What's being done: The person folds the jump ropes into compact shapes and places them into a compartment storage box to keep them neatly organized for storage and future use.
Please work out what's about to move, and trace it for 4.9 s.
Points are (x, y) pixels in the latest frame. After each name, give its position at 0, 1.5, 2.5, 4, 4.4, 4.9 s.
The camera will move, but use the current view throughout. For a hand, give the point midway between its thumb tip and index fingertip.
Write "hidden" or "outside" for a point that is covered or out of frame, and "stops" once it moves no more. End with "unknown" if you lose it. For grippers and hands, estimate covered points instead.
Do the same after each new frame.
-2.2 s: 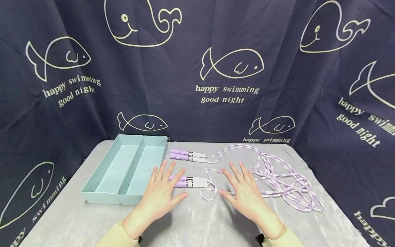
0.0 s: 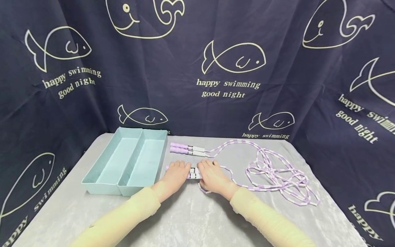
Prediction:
purple and white beaded jump rope: (195, 174) (209, 167) (208, 143) (218, 163) (215, 152) (201, 131)
left hand: (188, 172) (200, 162) (190, 135) (202, 153) (197, 144) (182, 126)
right hand: (204, 175) (218, 166) (224, 178) (241, 133) (242, 129) (244, 137)

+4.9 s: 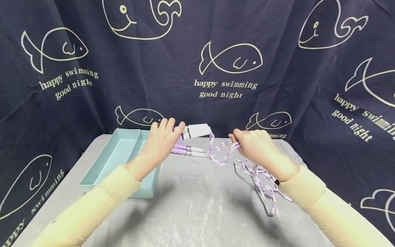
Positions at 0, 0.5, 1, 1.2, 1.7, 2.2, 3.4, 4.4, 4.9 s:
purple and white beaded jump rope: (199, 131) (216, 143) (226, 157) (228, 162) (230, 168) (229, 170) (206, 139) (192, 123) (189, 128)
left hand: (180, 127) (196, 135) (213, 143) (218, 150) (218, 159) (215, 161) (188, 136) (174, 124) (173, 128)
right hand: (241, 137) (235, 126) (227, 120) (225, 120) (223, 120) (222, 117) (239, 131) (241, 144) (239, 142)

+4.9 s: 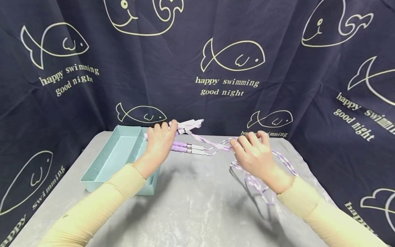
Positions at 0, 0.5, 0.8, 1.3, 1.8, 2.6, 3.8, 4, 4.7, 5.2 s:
purple and white beaded jump rope: (190, 126) (205, 137) (212, 148) (225, 168) (225, 171) (208, 145) (203, 139) (204, 140) (222, 164) (228, 179)
left hand: (174, 125) (184, 134) (195, 140) (212, 155) (212, 155) (192, 139) (186, 137) (190, 138) (203, 156) (213, 167)
right hand: (241, 141) (233, 112) (233, 104) (230, 103) (232, 111) (230, 135) (225, 143) (224, 135) (224, 125) (226, 123)

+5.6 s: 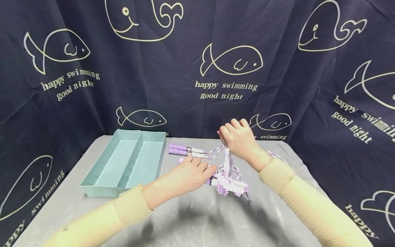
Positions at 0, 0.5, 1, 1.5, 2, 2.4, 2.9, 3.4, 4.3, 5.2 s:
purple and white beaded jump rope: (227, 182) (226, 185) (224, 178) (216, 158) (198, 135) (188, 127) (188, 131) (196, 144) (224, 175) (235, 202)
left hand: (212, 170) (210, 170) (207, 164) (201, 153) (186, 140) (177, 135) (175, 139) (183, 145) (211, 165) (225, 182)
right hand: (226, 131) (227, 139) (233, 143) (230, 154) (227, 157) (228, 158) (229, 155) (225, 151) (224, 128) (228, 125)

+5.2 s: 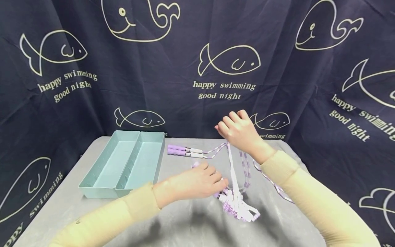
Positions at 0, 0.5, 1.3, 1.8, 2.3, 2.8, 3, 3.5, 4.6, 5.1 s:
purple and white beaded jump rope: (233, 202) (232, 192) (207, 150) (194, 134) (185, 132) (187, 138) (190, 143) (201, 154) (216, 189) (217, 189)
left hand: (224, 182) (222, 179) (195, 152) (184, 141) (175, 142) (175, 142) (178, 144) (191, 151) (205, 176) (204, 174)
right hand: (226, 124) (232, 131) (233, 146) (230, 160) (226, 174) (222, 172) (222, 165) (226, 144) (244, 124) (246, 129)

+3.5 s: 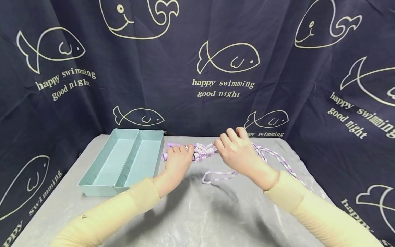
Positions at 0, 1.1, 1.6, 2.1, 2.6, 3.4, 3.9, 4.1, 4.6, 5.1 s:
purple and white beaded jump rope: (201, 152) (215, 186) (216, 186) (207, 168) (201, 147) (195, 137) (196, 134) (196, 133) (195, 141) (206, 153)
left hand: (190, 149) (204, 174) (203, 171) (196, 161) (187, 149) (181, 139) (183, 140) (184, 140) (183, 144) (193, 149)
right hand: (225, 142) (243, 122) (245, 127) (248, 137) (240, 148) (233, 161) (223, 169) (221, 170) (220, 165) (226, 145)

